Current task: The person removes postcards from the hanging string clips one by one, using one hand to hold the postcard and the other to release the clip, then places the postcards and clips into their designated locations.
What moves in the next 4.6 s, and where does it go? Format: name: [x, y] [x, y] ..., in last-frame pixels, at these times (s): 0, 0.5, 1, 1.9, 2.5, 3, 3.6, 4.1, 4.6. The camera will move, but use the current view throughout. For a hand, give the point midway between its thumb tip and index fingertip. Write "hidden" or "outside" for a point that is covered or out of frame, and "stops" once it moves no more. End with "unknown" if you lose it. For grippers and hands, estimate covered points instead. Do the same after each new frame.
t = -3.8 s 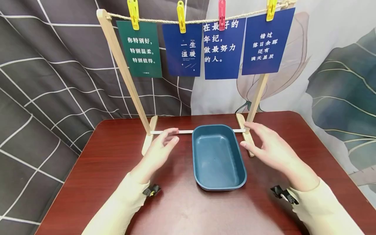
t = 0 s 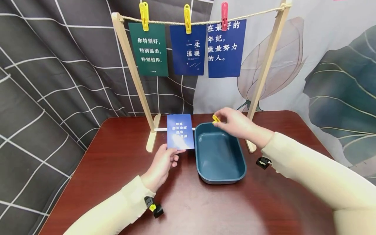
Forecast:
blue postcard with small four-line text: [180, 132] [171, 148] [171, 149] [171, 149] [166, 149] stops
yellow clothespin: [216, 119] [212, 133] [212, 136] [213, 138] stops
left hand: [178, 149] [168, 160] [164, 158] [172, 158] [172, 159] [172, 151] [192, 107] [204, 87] unknown
right hand: [217, 121] [213, 137] [214, 138] [218, 139] [216, 134] [222, 116] [246, 58] [246, 10] unknown

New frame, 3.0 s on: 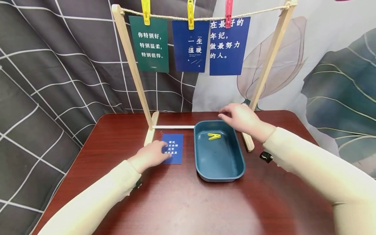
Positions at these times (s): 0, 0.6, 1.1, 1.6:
left hand: [171, 149] [192, 105] [205, 85] unknown
right hand: [222, 115] [249, 57] [251, 7] unknown

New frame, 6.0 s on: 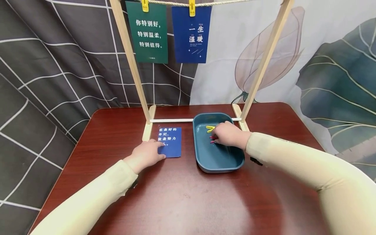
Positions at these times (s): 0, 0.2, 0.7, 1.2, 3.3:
left hand: [166, 152] [169, 152] [170, 149] [172, 127] [187, 63]
right hand: [216, 141] [216, 141] [216, 137] [219, 100] outside

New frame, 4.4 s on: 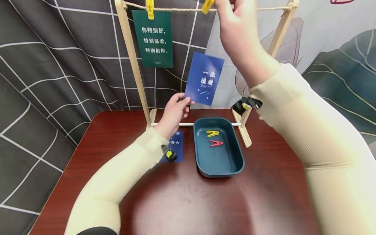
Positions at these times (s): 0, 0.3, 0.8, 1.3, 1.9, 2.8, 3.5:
blue postcard with four characters and stars: [204, 79] [186, 97] [172, 126] [170, 143] [175, 144] [172, 146] [172, 146]
yellow clothespin: [207, 5] [204, 55] [207, 126] [214, 148] [216, 151] stops
left hand: [191, 97] [177, 116] [165, 141] [161, 152] [165, 152] [168, 158] [167, 153]
right hand: outside [208, 52] [208, 129] [215, 150] [217, 153] [216, 154] [219, 138]

